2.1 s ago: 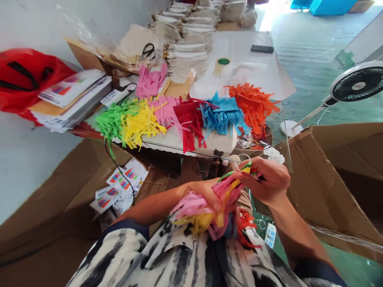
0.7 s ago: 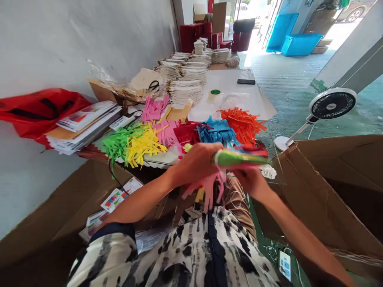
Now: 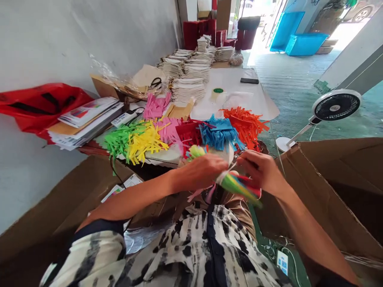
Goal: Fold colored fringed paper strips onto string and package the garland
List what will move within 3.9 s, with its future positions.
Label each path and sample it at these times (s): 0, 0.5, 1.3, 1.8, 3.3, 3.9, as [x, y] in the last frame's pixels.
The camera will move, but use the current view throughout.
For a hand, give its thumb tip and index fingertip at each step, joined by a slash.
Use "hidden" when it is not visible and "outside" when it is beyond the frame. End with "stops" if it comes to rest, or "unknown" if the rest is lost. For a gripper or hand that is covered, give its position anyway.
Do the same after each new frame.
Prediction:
multicolored fringed paper garland: [221, 177] [204, 153] [205, 172] [193, 148] [199, 136] [210, 145]
left hand: [218, 166]/[218, 169] [207, 159]/[209, 159] [208, 171]/[206, 169] [194, 151]/[198, 149] [201, 138]/[204, 135] [221, 149]/[229, 135]
right hand: [232, 171]/[234, 178] [222, 174]/[226, 183] [232, 144]/[235, 152] [217, 157]/[218, 166] [203, 149]/[202, 149] [226, 140]/[226, 151]

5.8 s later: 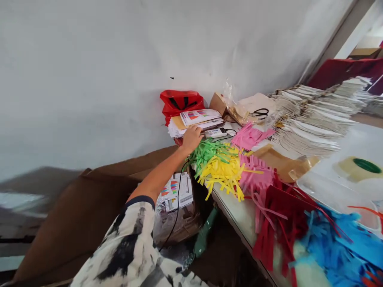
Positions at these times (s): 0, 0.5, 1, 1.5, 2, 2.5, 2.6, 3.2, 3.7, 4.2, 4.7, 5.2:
printed white packaging sleeve: [200, 116] [202, 113] [224, 87] outside outside outside outside outside outside outside outside outside
left hand: [204, 135]/[205, 133] [192, 118]/[191, 120] [198, 109]/[197, 110] outside outside/[319, 274] outside outside outside outside outside outside outside

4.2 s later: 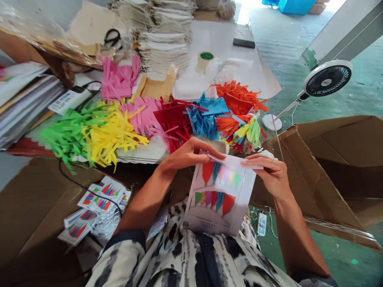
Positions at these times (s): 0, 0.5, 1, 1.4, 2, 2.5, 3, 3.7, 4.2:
printed white packaging sleeve: [220, 194] [218, 192] [215, 190] [217, 188] [217, 191] [213, 192] [215, 194] [210, 189] [216, 187]
left hand: [218, 160]/[224, 159] [223, 159]/[222, 146] [222, 168]/[226, 147] [221, 151]/[226, 143] [217, 152]/[223, 147] [221, 156]/[220, 151] [222, 160]/[224, 157] [208, 153]/[206, 156] [209, 151]/[209, 153]
right hand: [249, 165]/[244, 164] [247, 166]/[247, 157] [243, 160]/[238, 154] [241, 156]/[239, 147] [242, 157]/[240, 154] [242, 165]/[235, 164] [240, 166]/[238, 157] [252, 164]/[246, 146] [255, 154]/[239, 155]

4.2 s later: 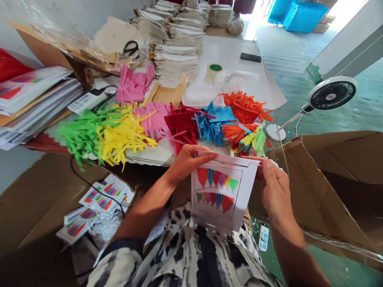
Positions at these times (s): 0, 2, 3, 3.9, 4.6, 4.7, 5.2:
printed white packaging sleeve: [221, 192] [235, 164] [222, 163] [221, 159] [233, 179] [232, 183] [226, 168]
left hand: [217, 156]/[216, 159] [229, 158]/[217, 126] [230, 154]/[226, 145] [227, 153]/[225, 140] [233, 166]/[230, 145] [232, 165]/[231, 149] [209, 146]/[213, 151]
right hand: [261, 162]/[245, 162] [247, 163]/[243, 153] [243, 164]/[250, 164] [236, 154]/[246, 144] [237, 153]/[234, 150] [237, 153]/[233, 149] [245, 154]/[266, 123]

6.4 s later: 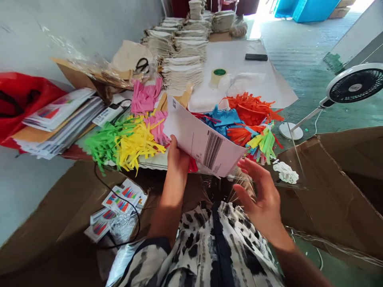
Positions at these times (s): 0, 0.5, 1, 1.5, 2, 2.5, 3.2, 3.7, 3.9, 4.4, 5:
printed white packaging sleeve: [202, 140] [182, 150] [204, 150] [215, 149] [220, 151] [207, 154] [230, 177] [231, 179] [232, 185] [230, 185] [226, 185]
right hand: [238, 185]/[246, 164] [226, 184]/[216, 182] [218, 182]/[216, 171] [228, 179]/[227, 170] [232, 175]/[233, 162] [259, 181]/[250, 175] [260, 164]/[249, 152] [262, 167]/[254, 160] [262, 167]/[254, 164] [259, 172]/[254, 160] [255, 170]/[255, 169]

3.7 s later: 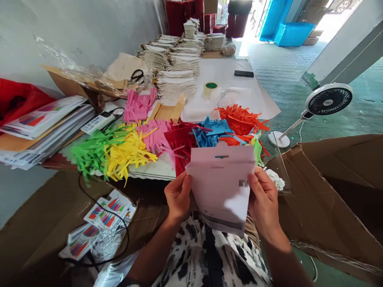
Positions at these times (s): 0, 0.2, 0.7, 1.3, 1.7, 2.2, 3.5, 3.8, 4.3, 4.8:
printed white packaging sleeve: [221, 187] [222, 194] [220, 194] [217, 193] [220, 198] [214, 205] [208, 210] [208, 214] [208, 217] [212, 219]
left hand: [190, 176]/[192, 178] [189, 179]/[193, 186] [196, 177]/[191, 174] [194, 174]/[188, 180] [197, 173]/[191, 176] [200, 172]/[195, 171] [197, 183]/[201, 174] [197, 184]/[204, 176] [202, 188]/[204, 186] [203, 190]/[206, 185]
right hand: [249, 175]/[242, 169] [249, 175]/[242, 172] [247, 180]/[243, 168] [243, 178]/[243, 178] [243, 177]/[247, 174] [236, 185]/[235, 173] [229, 187]/[225, 174] [228, 186]/[220, 178] [226, 193]/[220, 189] [226, 194]/[222, 182]

